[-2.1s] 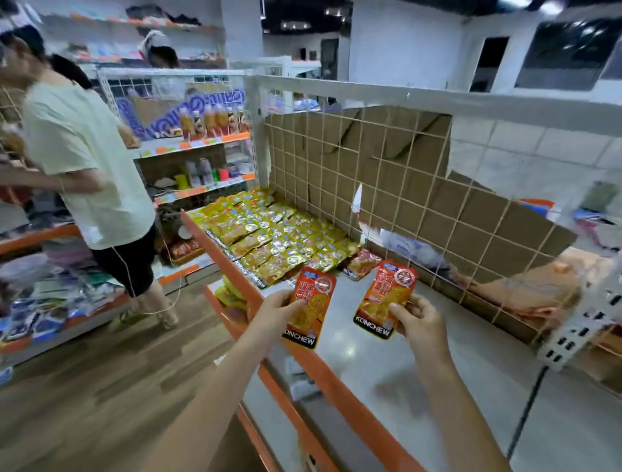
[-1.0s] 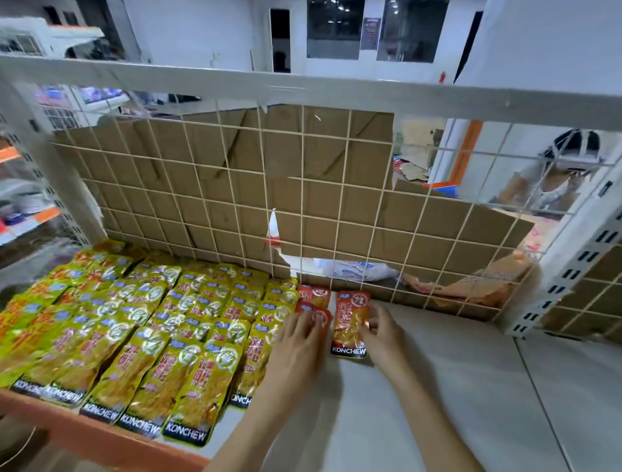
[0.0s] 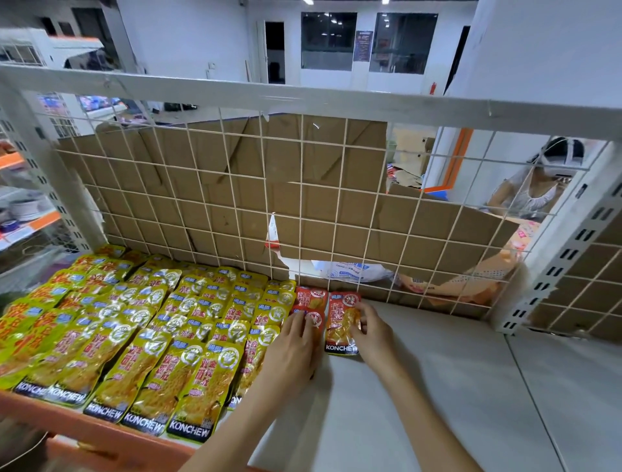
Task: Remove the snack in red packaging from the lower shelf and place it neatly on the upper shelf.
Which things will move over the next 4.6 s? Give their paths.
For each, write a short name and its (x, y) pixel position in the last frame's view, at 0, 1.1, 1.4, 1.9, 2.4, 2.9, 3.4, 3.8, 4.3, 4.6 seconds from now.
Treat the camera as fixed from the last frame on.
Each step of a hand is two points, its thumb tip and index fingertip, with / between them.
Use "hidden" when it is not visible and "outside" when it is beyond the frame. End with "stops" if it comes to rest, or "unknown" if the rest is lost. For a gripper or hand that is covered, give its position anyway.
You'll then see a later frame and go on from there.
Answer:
left hand: (318, 345)/(308, 335) (317, 344)/(310, 335) (311, 339)/(307, 332) outside outside outside outside outside outside outside
right hand: (351, 325)/(352, 304) (340, 324)/(338, 301) (354, 335)/(360, 317) outside outside outside outside outside outside outside

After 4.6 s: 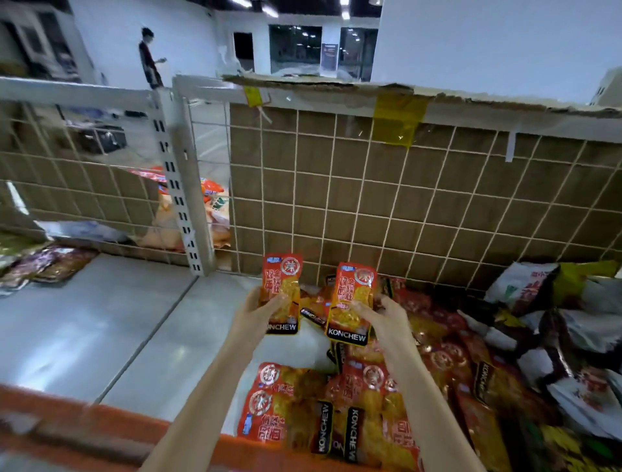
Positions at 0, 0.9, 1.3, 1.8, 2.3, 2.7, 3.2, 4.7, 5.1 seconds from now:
red KONCHEW snack packet: (281, 294) outside outside outside outside outside (13, 287) (12, 285) (2, 286)
red KONCHEW snack packet: (351, 304) (131, 455) outside outside (33, 290) (60, 274) (61, 281) (47, 277) (51, 273)
left hand: (285, 291)/(281, 286) outside outside outside outside outside (6, 311)/outside (11, 305)/(5, 292) outside/(7, 303)
right hand: (349, 299)/(357, 295) (126, 460)/(128, 448) outside outside (25, 292)/(36, 281) (59, 279)/(67, 268) (55, 279)/(77, 266) (30, 277)/(55, 263) (22, 323)/(51, 306)

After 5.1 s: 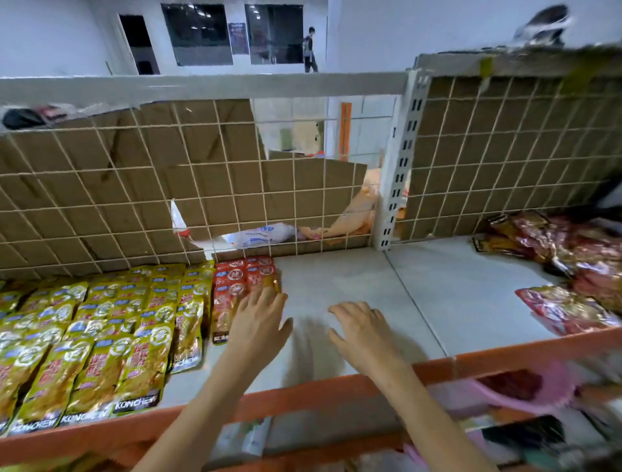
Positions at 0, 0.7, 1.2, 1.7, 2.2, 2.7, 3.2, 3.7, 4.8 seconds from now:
red KONCHEW snack packet: hidden hidden hidden (570, 242) (590, 244) (575, 225) (544, 271) (601, 385) outside
red KONCHEW snack packet: hidden hidden outside outside outside outside (573, 252) (592, 325) outside
left hand: (287, 339)/(280, 315) (618, 387)/(583, 367) outside/(603, 249) (614, 254)/(571, 246) (606, 237)/(575, 237) (579, 211)/(567, 213) (541, 261)/(539, 261) (597, 377)/(589, 372) outside
right hand: (327, 323)/(327, 304) outside outside outside (618, 238)/(621, 230) outside (570, 248)/(563, 242) (592, 324)/(581, 316) outside

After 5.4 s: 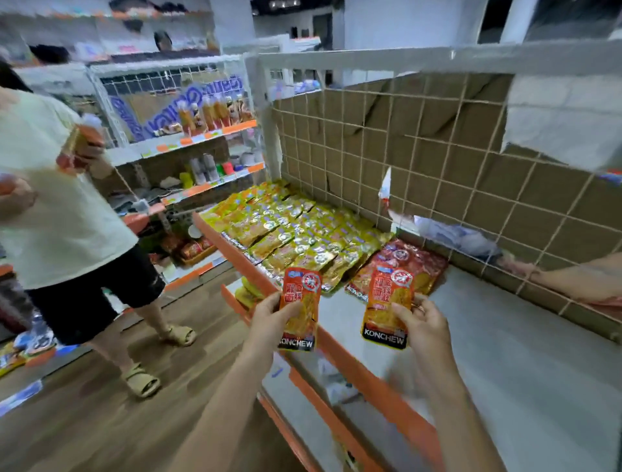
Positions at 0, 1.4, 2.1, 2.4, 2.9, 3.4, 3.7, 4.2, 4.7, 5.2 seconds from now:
red KONCHEW snack packet: (299, 308) (370, 292) (372, 290) (372, 290) (373, 294) (373, 292) (371, 289) (368, 281) stops
red KONCHEW snack packet: (388, 306) (415, 305) (415, 304) (414, 303) (413, 300) (413, 297) (409, 293) (409, 288) stops
left hand: (301, 305)/(302, 299) (380, 273)/(375, 260) (373, 301)/(383, 299) (373, 299)/(384, 295) (357, 318)/(373, 289) (359, 304)/(373, 290) (360, 292)/(375, 279) outside/(476, 461) outside unknown
right hand: (392, 307)/(399, 296) (406, 297)/(436, 285) (406, 296)/(431, 281) (402, 294)/(428, 280) (388, 297)/(405, 282) (389, 297)/(402, 280) (385, 302)/(399, 283) outside unknown

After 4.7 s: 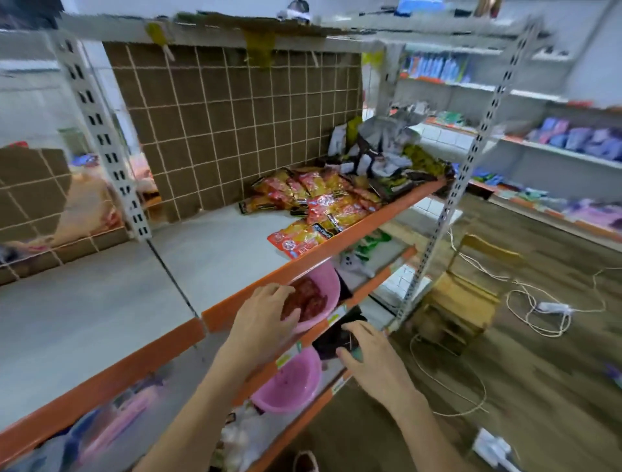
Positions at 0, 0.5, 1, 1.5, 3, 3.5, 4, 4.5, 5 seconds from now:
red KONCHEW snack packet: hidden (305, 182) (298, 189) (299, 191) (232, 302) outside outside outside outside
red KONCHEW snack packet: hidden (321, 174) (315, 184) (317, 186) (256, 262) (166, 404) outside outside outside
left hand: (299, 303)/(296, 281) (311, 192)/(303, 186) (304, 190)/(299, 194) (303, 186)/(281, 184) (218, 292)/(220, 296) outside outside outside outside
right hand: (336, 343)/(340, 319) (351, 215)/(350, 208) (315, 186)/(323, 179) (314, 185)/(316, 178) (252, 266)/(247, 259) (159, 404)/(146, 396) outside outside outside

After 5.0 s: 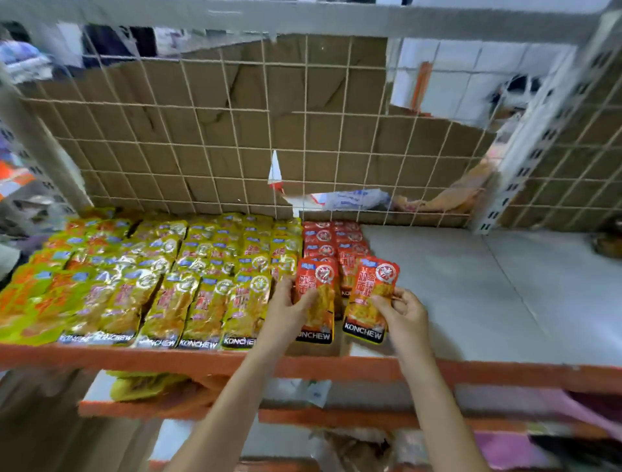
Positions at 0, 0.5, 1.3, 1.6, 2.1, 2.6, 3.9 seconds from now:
red KONCHEW snack packet: (316, 301) (323, 312) (325, 313) (323, 312) (322, 312) (331, 322) hidden
red KONCHEW snack packet: (370, 300) (359, 294) (356, 287) (356, 288) (353, 287) (372, 296) hidden
left hand: (313, 288)/(308, 279) (325, 293)/(314, 289) (334, 332)/(334, 300) (338, 322)/(337, 290) (333, 319)/(332, 289) (454, 363)/(452, 338) outside
right hand: (372, 296)/(380, 292) (363, 284)/(366, 284) (352, 284)/(360, 267) (352, 285)/(360, 268) (352, 282)/(358, 265) (530, 372)/(532, 345) outside

